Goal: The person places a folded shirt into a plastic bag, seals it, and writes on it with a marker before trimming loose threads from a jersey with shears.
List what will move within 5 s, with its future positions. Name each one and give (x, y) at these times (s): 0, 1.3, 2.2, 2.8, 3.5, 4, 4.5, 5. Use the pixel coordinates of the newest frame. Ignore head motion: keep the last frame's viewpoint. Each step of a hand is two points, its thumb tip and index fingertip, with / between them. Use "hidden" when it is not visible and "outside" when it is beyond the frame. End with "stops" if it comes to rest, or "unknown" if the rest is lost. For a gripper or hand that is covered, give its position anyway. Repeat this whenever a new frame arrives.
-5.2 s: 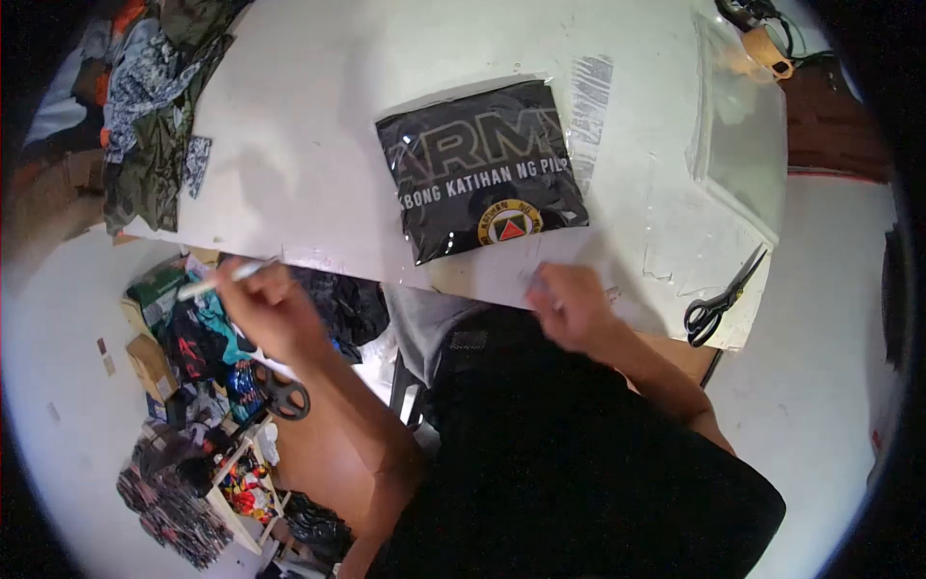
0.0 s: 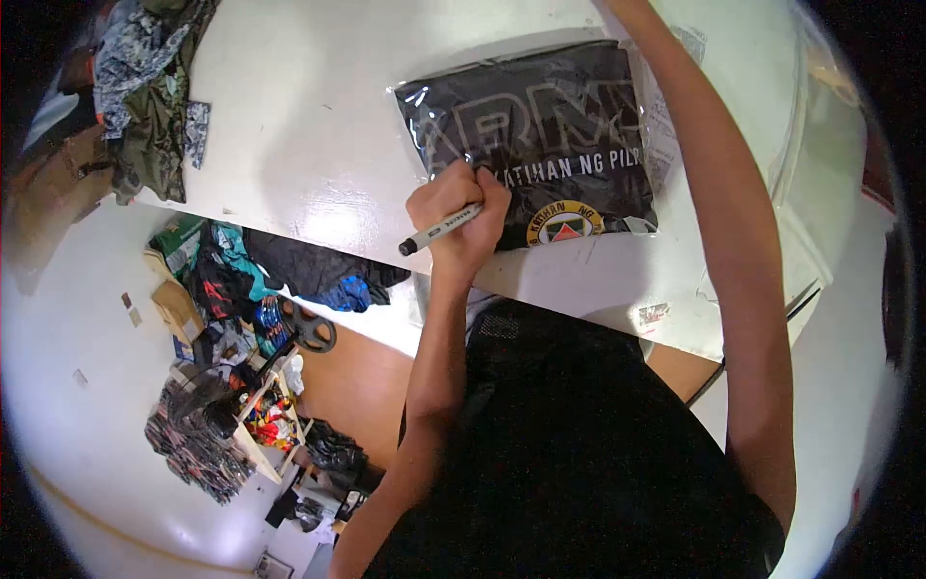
black ARMY shirt in a clear bag: (532, 145) (532, 145) (532, 145) (532, 145) (532, 145) (532, 145) (524, 147) (414, 12)
white marker pen: (441, 229) (404, 291) (488, 267) (531, 290) (567, 382) (755, 236) (753, 249) (753, 249)
left hand: (482, 171)/(469, 207) (456, 307)/(426, 354) (485, 291)/(503, 353) (427, 302)/(501, 364) (550, 240)/(574, 416) (459, 282)/(473, 270) (495, 255)/(529, 242) (322, 53)/(366, 33)
right hand: outside (537, 355)/(541, 317) (524, 349)/(537, 332) (598, 370)/(593, 346) (622, 452)/(585, 471) (758, 273)/(774, 259) (637, 223)/(635, 198) (622, 17)/(619, 24)

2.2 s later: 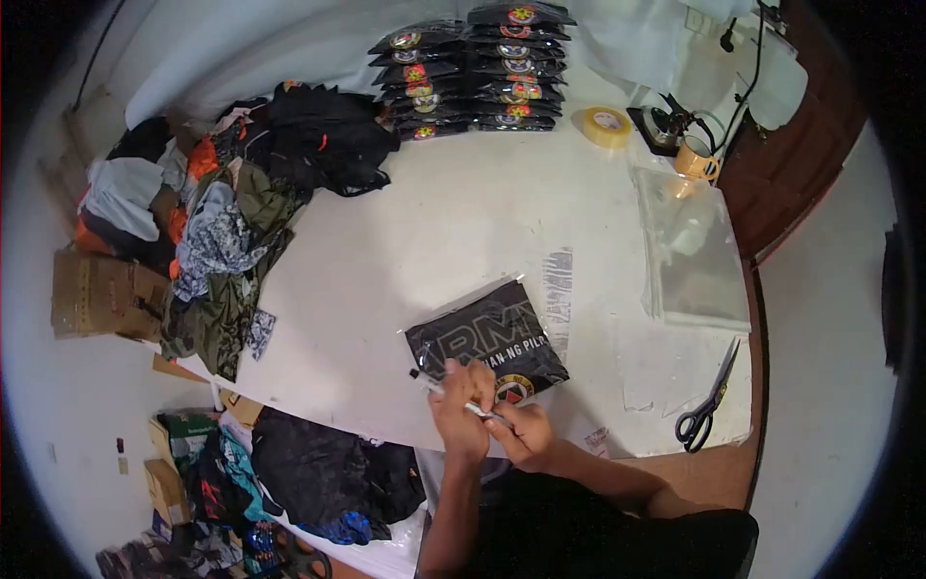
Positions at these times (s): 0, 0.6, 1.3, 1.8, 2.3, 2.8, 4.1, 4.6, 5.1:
black ARMY shirt in a clear bag: (486, 345) (486, 345) (486, 345) (486, 345) (480, 358) (417, 282) (403, 21) (417, 29) (415, 26)
white marker pen: (460, 400) (479, 390) (510, 430) (648, 346) (651, 353) stops
left hand: (450, 362)/(466, 404) (431, 339)/(453, 359) (458, 322)/(479, 367) (446, 411)/(453, 408) (468, 412)/(488, 404) (388, 294)/(401, 290) (385, 16)/(394, 20) (409, 30)/(385, 43) (400, 23)/(382, 42)
right hand: (485, 430)/(491, 424) (518, 410)/(520, 414) (533, 419)/(532, 462) (648, 359)/(653, 343) (546, 370)/(549, 364) (514, 264)/(516, 269) (461, 257)/(480, 229) (460, 258)/(480, 227) unknown

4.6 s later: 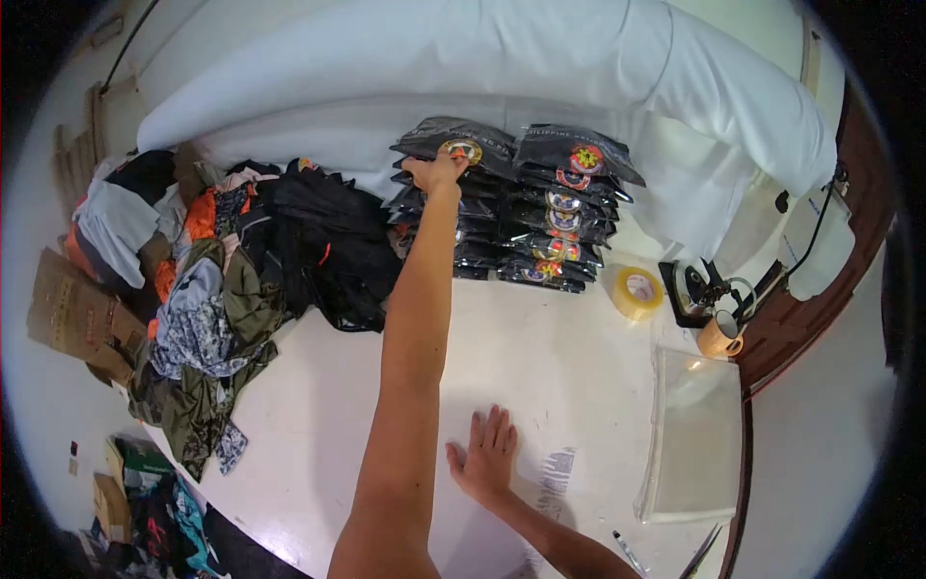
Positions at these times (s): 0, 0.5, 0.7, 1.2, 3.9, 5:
black jersey with orange stripes: (333, 246) (333, 246) (333, 246) (333, 246) (424, 204) (534, 551)
left hand: (446, 148)/(416, 156) (438, 136)/(411, 155) (423, 143)/(400, 159) (317, 473)/(295, 458) (323, 468)/(294, 451) (334, 554)/(330, 558)

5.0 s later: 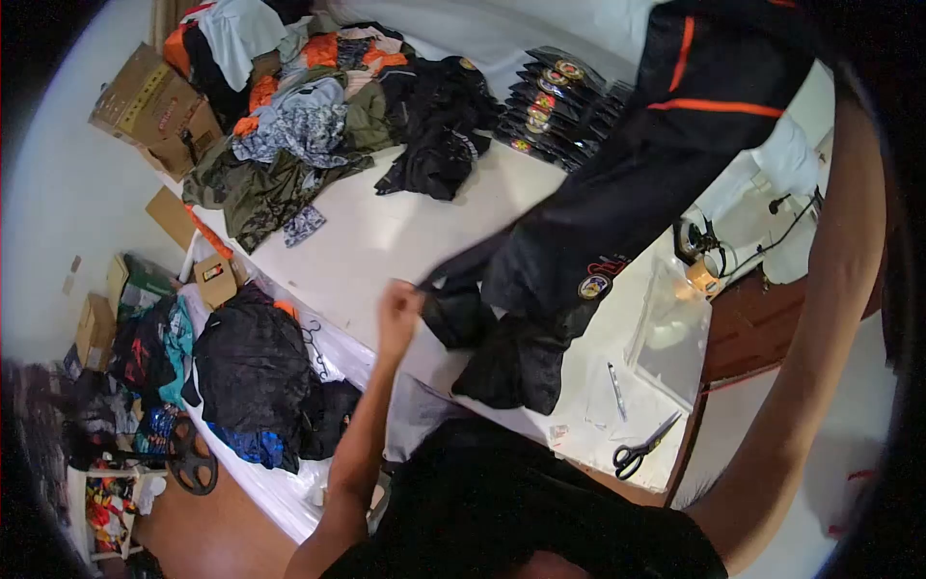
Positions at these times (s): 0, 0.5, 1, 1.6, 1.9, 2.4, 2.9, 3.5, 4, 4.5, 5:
black jersey with orange stripes: (629, 195) (634, 158) (627, 135) (562, 207) (606, 68) (552, 221) (494, 265) (498, 274) (515, 274) (522, 285) (520, 296)
left hand: (415, 292)/(409, 296) (269, 186)/(269, 187) (162, 64)/(196, 30) (288, 11)/(306, 20) unknown

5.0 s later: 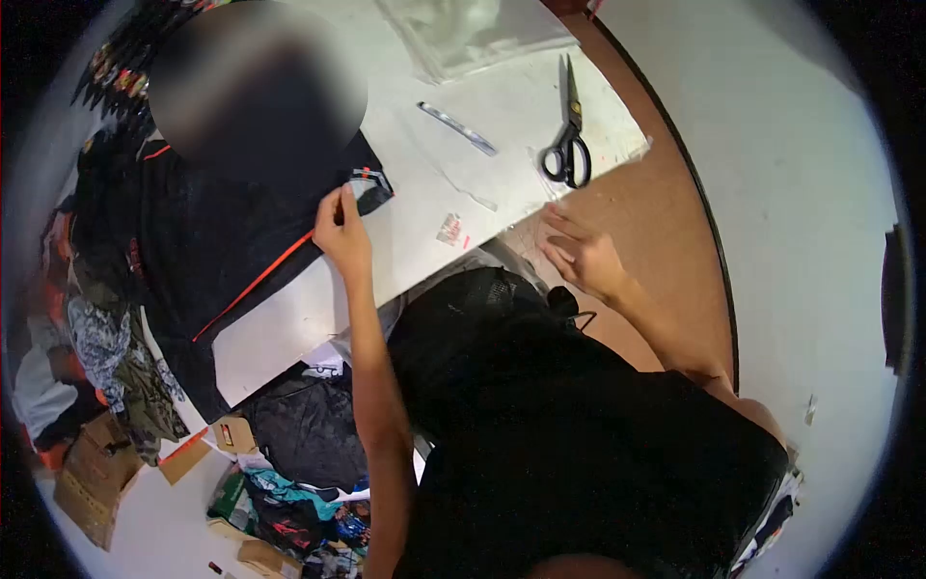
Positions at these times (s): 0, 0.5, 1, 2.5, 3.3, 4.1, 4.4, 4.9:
black jersey with orange stripes: (239, 217) (255, 208) (259, 186) (264, 178) (261, 179) (240, 217) (217, 229) (219, 238)
black-handled shears: (570, 127) (570, 127) (570, 127) (570, 127) (570, 127) (560, 148) (450, 201) (419, 191)
thin clear plastic strip: (463, 191) (544, 228) (512, 215) (559, 205) (559, 205) hidden hidden hidden
left hand: (346, 189)/(347, 190) (381, 172)/(381, 171) (384, 172)/(385, 172) (375, 182)/(377, 177) (374, 181)/(375, 177) (333, 181)/(341, 173) (297, 184)/(306, 170) (293, 191)/(299, 174)
right hand: (543, 247)/(542, 230) (538, 266)/(536, 235) (531, 239)/(540, 210) (643, 144)/(647, 147) (593, 99)/(607, 93) (565, 191)/(574, 201) (483, 233)/(494, 235) (444, 222)/(460, 221)

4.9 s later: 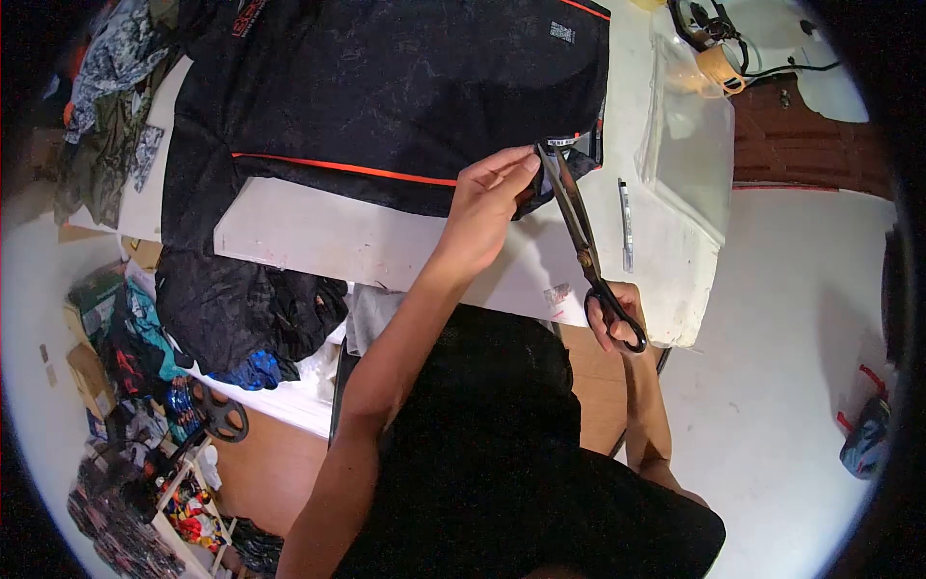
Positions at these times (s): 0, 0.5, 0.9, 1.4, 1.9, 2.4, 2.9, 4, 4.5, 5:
black jersey with orange stripes: (398, 94) (401, 91) (400, 88) (412, 88) (412, 93) (414, 86) (417, 88) (387, 90) (369, 89) (363, 83)
black-handled shears: (590, 263) (598, 252) (623, 226) (664, 155) (684, 189) (669, 160) (663, 159) (624, 228) (583, 237) (585, 237)
left hand: (534, 160)/(549, 152) (529, 165)/(542, 156) (536, 169)/(543, 159) (564, 200)/(568, 191) (568, 198)/(573, 187) (559, 196)/(563, 187) (564, 199)/(567, 190) (531, 133)/(536, 122) (520, 123)/(530, 106) (510, 122)/(517, 103)
right hand: (617, 330)/(600, 320) (603, 314)/(603, 317) (604, 287)/(610, 290) (590, 190)/(615, 205) (598, 229)/(626, 245) (593, 193)/(617, 211) (583, 196)/(611, 214) (575, 290)/(605, 290) (549, 303)/(591, 302) (543, 300)/(595, 304)

